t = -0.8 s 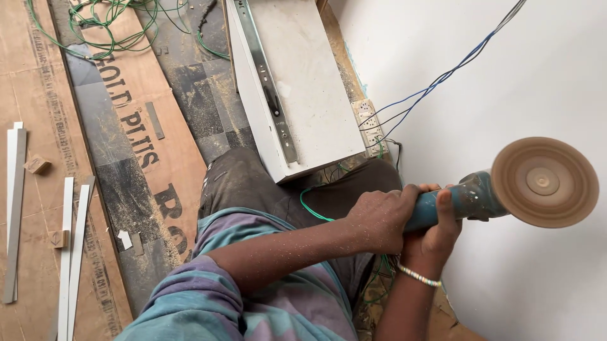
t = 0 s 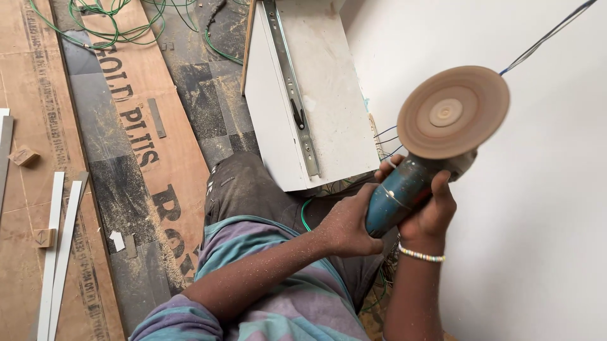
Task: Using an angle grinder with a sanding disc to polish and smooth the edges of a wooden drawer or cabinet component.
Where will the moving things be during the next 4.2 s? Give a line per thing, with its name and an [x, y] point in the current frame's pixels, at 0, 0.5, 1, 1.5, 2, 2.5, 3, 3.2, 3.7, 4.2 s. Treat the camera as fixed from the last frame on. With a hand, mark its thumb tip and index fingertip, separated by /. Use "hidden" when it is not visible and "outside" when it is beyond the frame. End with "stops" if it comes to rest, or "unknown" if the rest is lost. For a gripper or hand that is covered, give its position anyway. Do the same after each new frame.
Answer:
teal angle grinder with sanding disc: [424, 166] [408, 109] [377, 47] [346, 37] [352, 40] [378, 40] [359, 30] [326, 19] [429, 51] [460, 103]
left hand: [379, 246]/[379, 186] [380, 194]/[365, 144] [415, 115]/[390, 96] [396, 80]/[384, 75] [403, 83]/[393, 76] [425, 87]/[418, 87] [409, 87]/[394, 78] [386, 64]/[374, 58] [468, 95]/[457, 94] [427, 175]/[416, 135]
right hand: [448, 175]/[411, 150] [422, 107]/[394, 104] [359, 41]/[389, 32] [324, 57]/[366, 21] [330, 60]/[369, 28] [354, 62]/[399, 29] [334, 50]/[379, 20] [304, 40]/[344, 1] [400, 63]/[448, 43] [431, 103]/[456, 94]

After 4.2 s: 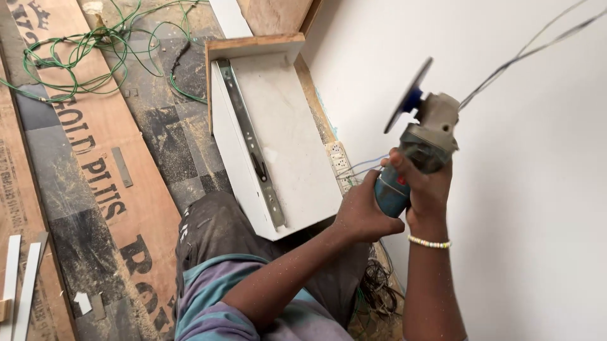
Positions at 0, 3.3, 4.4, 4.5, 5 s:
teal angle grinder with sanding disc: [422, 147] outside outside outside hidden
white drawer with plywood front and metal slide: [270, 133] [265, 329] [243, 233] [243, 221] [238, 190]
left hand: [398, 227]/[382, 177] [307, 335]/[305, 304] [293, 329]/[297, 300] [292, 322]/[296, 294] [265, 287]/[278, 277]
right hand: [391, 155]/[417, 137] outside [258, 187]/[267, 194] [258, 185]/[268, 199] [260, 198]/[262, 207]

